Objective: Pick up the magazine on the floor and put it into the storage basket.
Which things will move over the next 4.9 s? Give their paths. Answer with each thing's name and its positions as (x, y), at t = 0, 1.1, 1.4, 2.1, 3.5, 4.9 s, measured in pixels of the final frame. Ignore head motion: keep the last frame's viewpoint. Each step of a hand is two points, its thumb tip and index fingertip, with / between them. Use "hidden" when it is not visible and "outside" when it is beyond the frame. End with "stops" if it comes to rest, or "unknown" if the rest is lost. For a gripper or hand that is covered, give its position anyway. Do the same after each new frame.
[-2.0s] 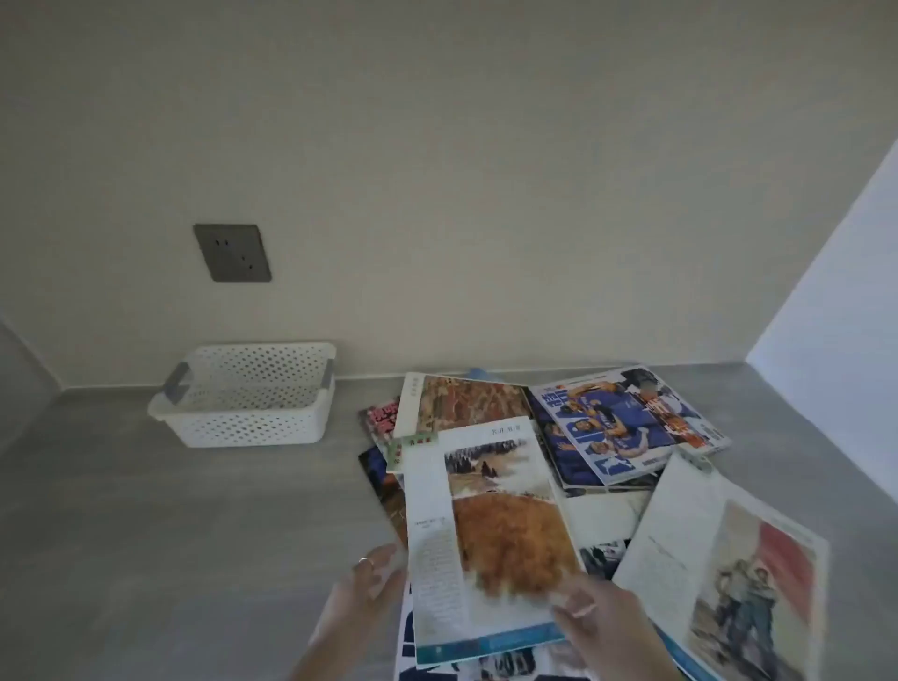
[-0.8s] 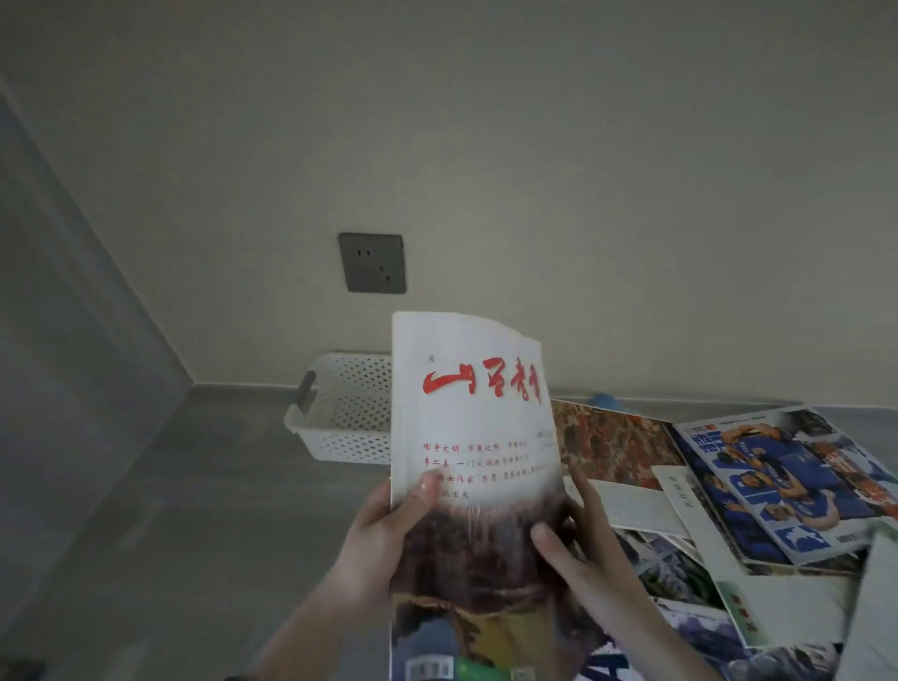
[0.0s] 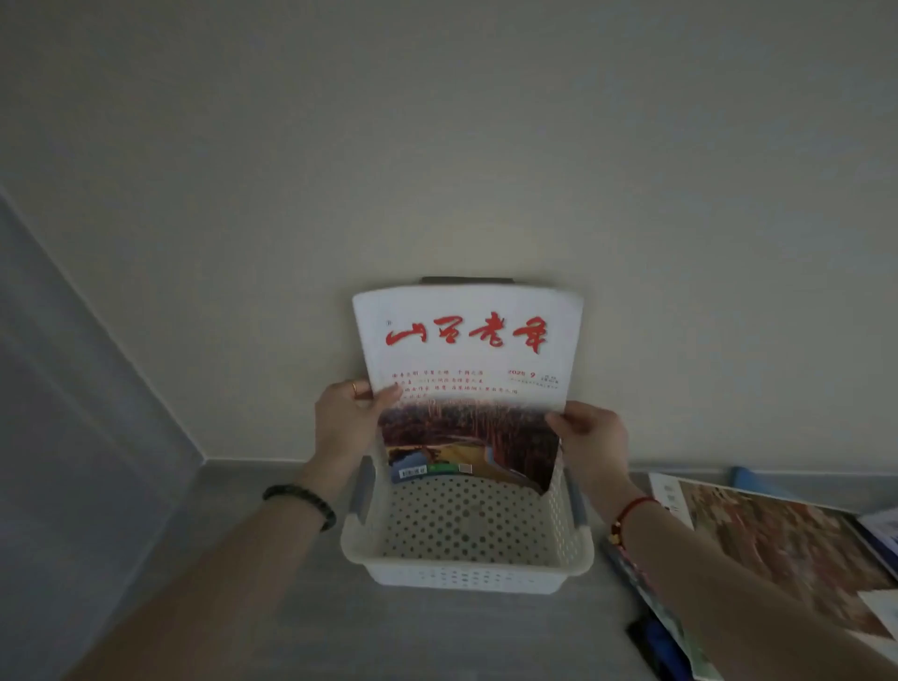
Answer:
white magazine with red calligraphy and autumn landscape cover: (470, 393) (452, 402) (452, 402) (452, 402) (452, 402) hidden
white magazine with red calligraphy and purple night scene cover: outside outside outside outside (650, 501) (478, 400)
left hand: (399, 386)/(393, 386) (450, 471)/(439, 447) (708, 605)/(693, 572) outside (579, 505)/(576, 474) (395, 399)/(402, 403)
right hand: (551, 416)/(543, 411) (753, 630)/(749, 581) outside outside (782, 534)/(782, 517) (564, 394)/(558, 403)

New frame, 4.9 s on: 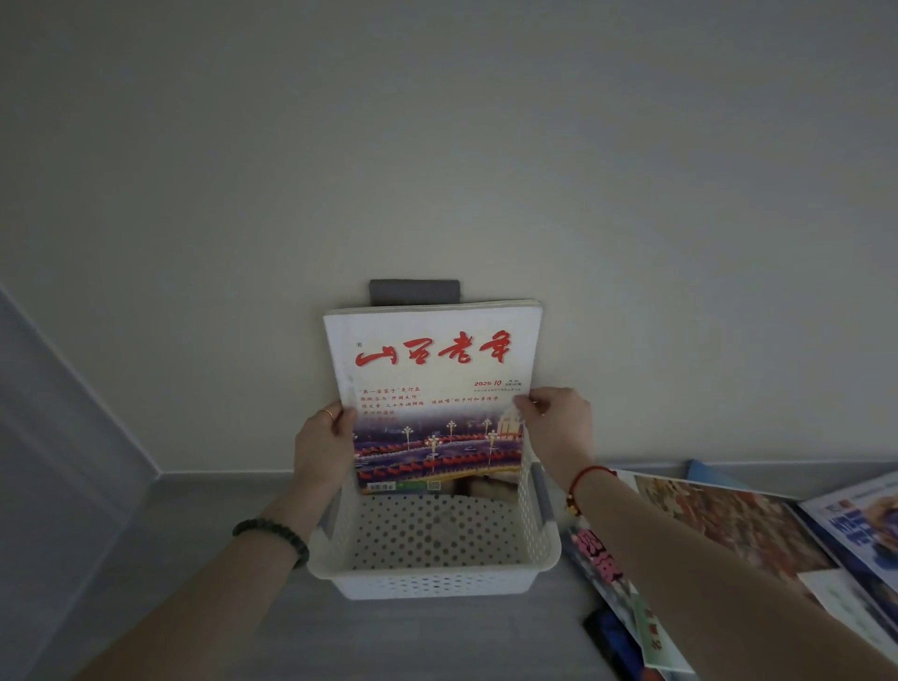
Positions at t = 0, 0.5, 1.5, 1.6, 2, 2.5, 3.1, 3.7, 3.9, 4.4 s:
white magazine with red calligraphy and purple night scene cover: (436, 403) (416, 400) (416, 400) (416, 400) (416, 400) (416, 400) hidden hidden hidden hidden
dark blue NBA magazine with Wolves player cover: (867, 531) (867, 531) outside outside outside (742, 569) (447, 360) (436, 415) (435, 405) (437, 405)
left hand: (350, 404)/(358, 408) (424, 457)/(414, 436) (892, 648)/(874, 624) outside/(891, 633) (886, 647)/(857, 622) (687, 542)/(670, 497) (342, 362)/(350, 362) (355, 409)/(352, 406) (351, 387)/(350, 379) (344, 398)/(335, 398)
right hand: (517, 394)/(513, 403) (711, 474)/(700, 448) outside outside outside outside (547, 328)/(547, 308) (498, 387)/(526, 378) (504, 380)/(511, 370) (522, 383)/(529, 376)

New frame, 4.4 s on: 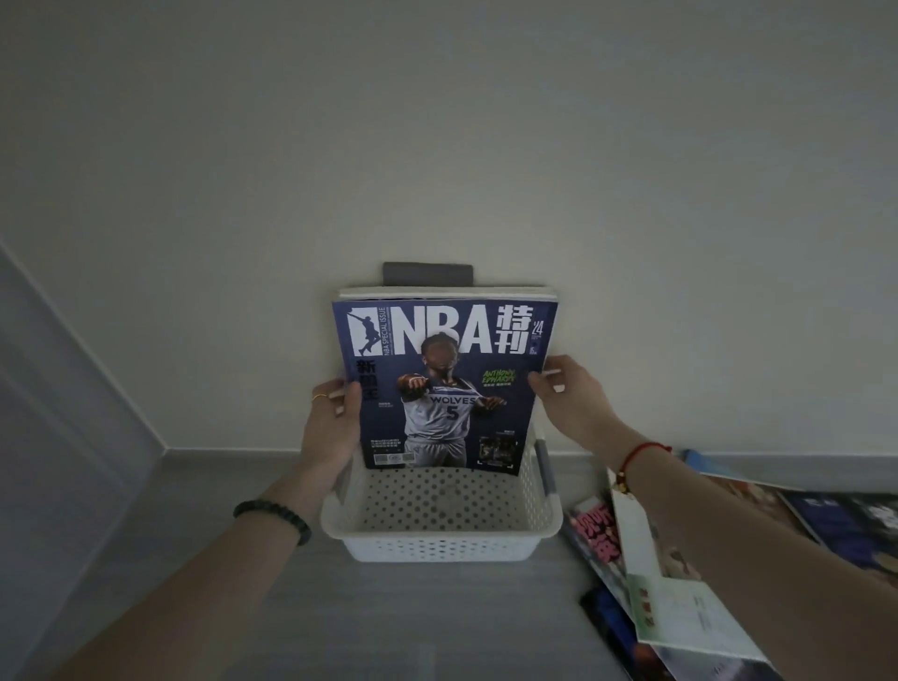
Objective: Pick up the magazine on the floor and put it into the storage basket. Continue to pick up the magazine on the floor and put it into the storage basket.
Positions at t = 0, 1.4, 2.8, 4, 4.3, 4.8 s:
dark blue NBA magazine with Wolves player cover: (445, 389) (552, 419) hidden hidden hidden hidden
white NBA magazine with blue title and four players: hidden outside (519, 385) (445, 391) (436, 393) (436, 393)
left hand: (354, 380)/(345, 380) (811, 635)/(799, 622) (396, 374)/(408, 379) (369, 398)/(350, 395) (394, 424)/(373, 422) (714, 576)/(690, 565)
right hand: (529, 370)/(536, 364) outside (631, 380)/(634, 359) (514, 389)/(525, 361) (633, 412)/(639, 369) outside

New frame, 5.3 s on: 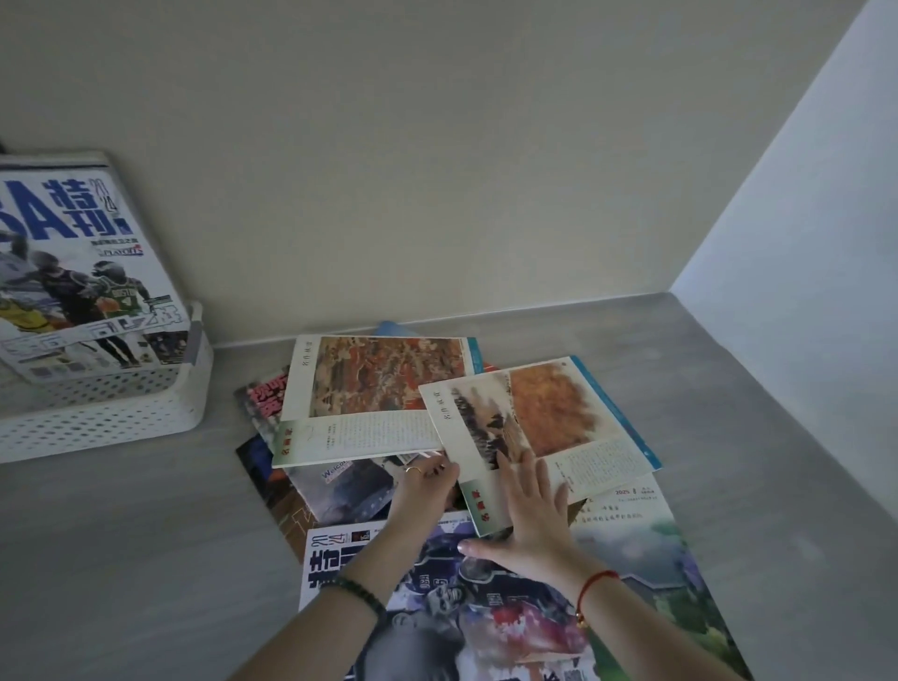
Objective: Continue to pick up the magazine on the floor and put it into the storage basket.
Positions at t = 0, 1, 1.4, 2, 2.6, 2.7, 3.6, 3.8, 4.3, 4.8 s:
white magazine with red calligraphy and autumn landscape cover: (540, 435) (333, 334) (140, 240) (156, 305) (153, 305) (145, 303) (57, 284) stops
white magazine with orange calligraphy and pink lake cover: (376, 393) (376, 393) (376, 393) (376, 393) (376, 393) (376, 393) (396, 393) (398, 391) (300, 289) (15, 209)
left hand: (462, 463)/(471, 471) (156, 334)/(161, 328) outside outside outside outside (292, 439)/(290, 436) (299, 440)/(295, 436) (200, 325)/(214, 322) outside
right hand: (456, 544)/(500, 447) (338, 254)/(335, 239) (115, 221)/(112, 200) (146, 272)/(169, 265) (153, 261)/(172, 239) (185, 262)/(192, 241) (397, 464)/(397, 405) (399, 446)/(396, 403) (353, 264)/(339, 277) (110, 179)/(95, 199)

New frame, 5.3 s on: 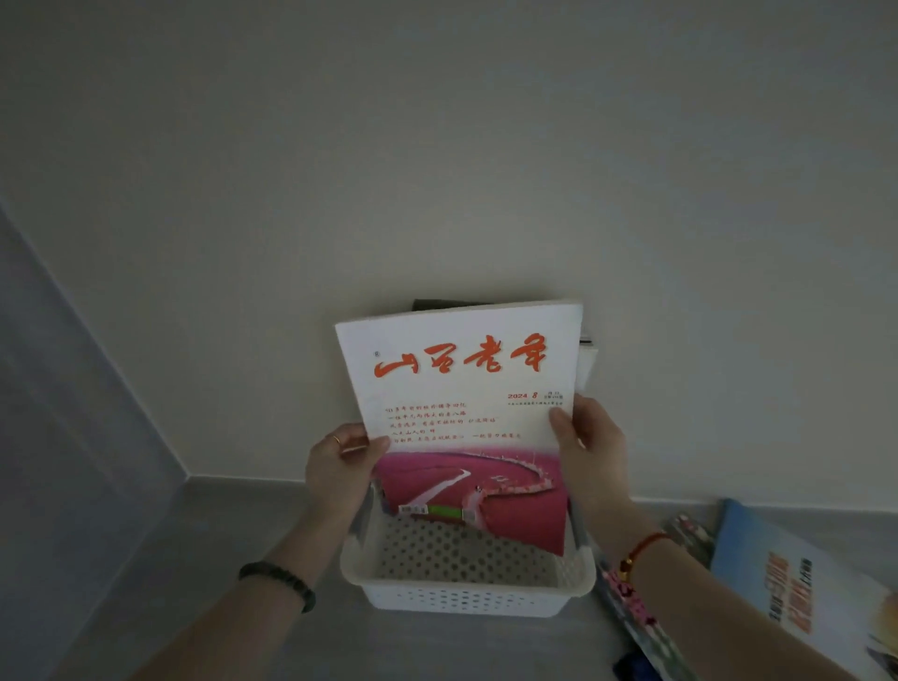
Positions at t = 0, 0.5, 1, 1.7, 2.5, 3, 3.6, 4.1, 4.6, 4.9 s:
white magazine with orange calligraphy and pink lake cover: (470, 428) (473, 441) (472, 434) (476, 353) stops
Special Focus magazine with peach field cover: (807, 597) (807, 597) (807, 597) (807, 597) (851, 648) (880, 663) (746, 508) (470, 400) (468, 451) (469, 455)
left hand: (389, 440)/(384, 436) (420, 396)/(401, 384) (406, 383)/(402, 375) (415, 472)/(399, 459) outside outside (651, 578)/(652, 551) (383, 403)/(385, 398) (399, 456)/(376, 465) (403, 464)/(378, 486)
right hand: (555, 410)/(549, 407) (513, 414)/(546, 396) (513, 388)/(534, 368) (717, 472)/(734, 439) outside/(889, 662) outside outside (560, 423)/(560, 423) (539, 456)/(535, 455) (557, 458)/(560, 451)

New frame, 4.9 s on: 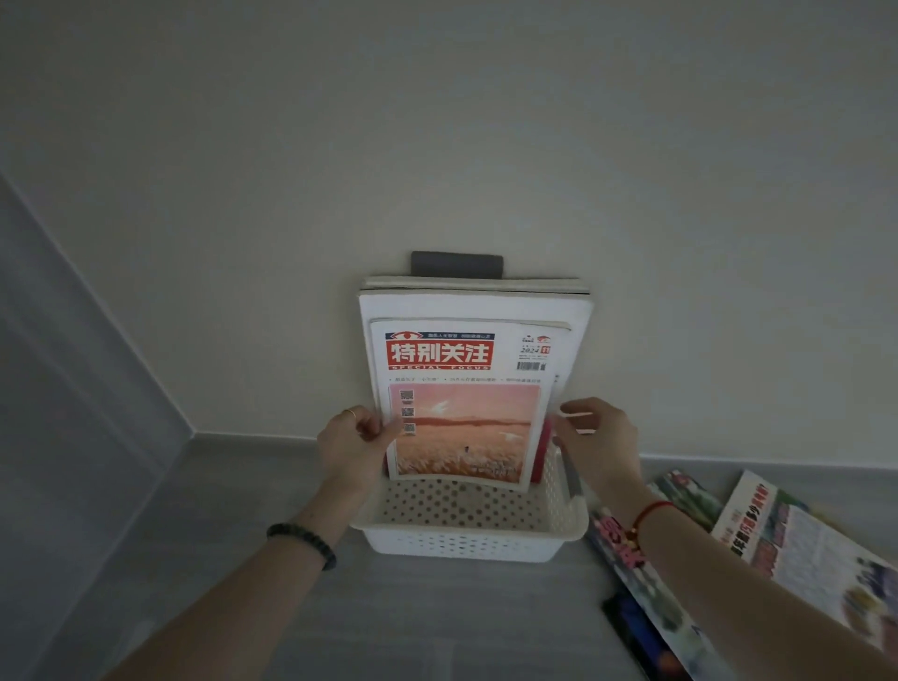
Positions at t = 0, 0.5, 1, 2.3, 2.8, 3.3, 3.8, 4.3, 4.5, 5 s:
Special Focus magazine with peach field cover: (466, 407) (497, 452) (497, 452) (497, 452) (497, 452) hidden hidden hidden hidden hidden
Special Focus magazine with red cloud and blue sky cover: (814, 569) (814, 569) (848, 601) (503, 357) (472, 418) (467, 405) (457, 410) stops
left hand: (401, 419)/(377, 438) (585, 507)/(569, 522) (743, 620)/(722, 616) (415, 380)/(415, 364) (399, 418)/(392, 412) (392, 411)/(373, 404) (498, 480)/(475, 474) outside outside outside
right hand: (554, 413)/(557, 407) (840, 575)/(855, 541) outside/(859, 608) (612, 388)/(602, 385) (547, 426)/(539, 429) (544, 410)/(541, 401) (757, 484)/(752, 467) outside outside outside

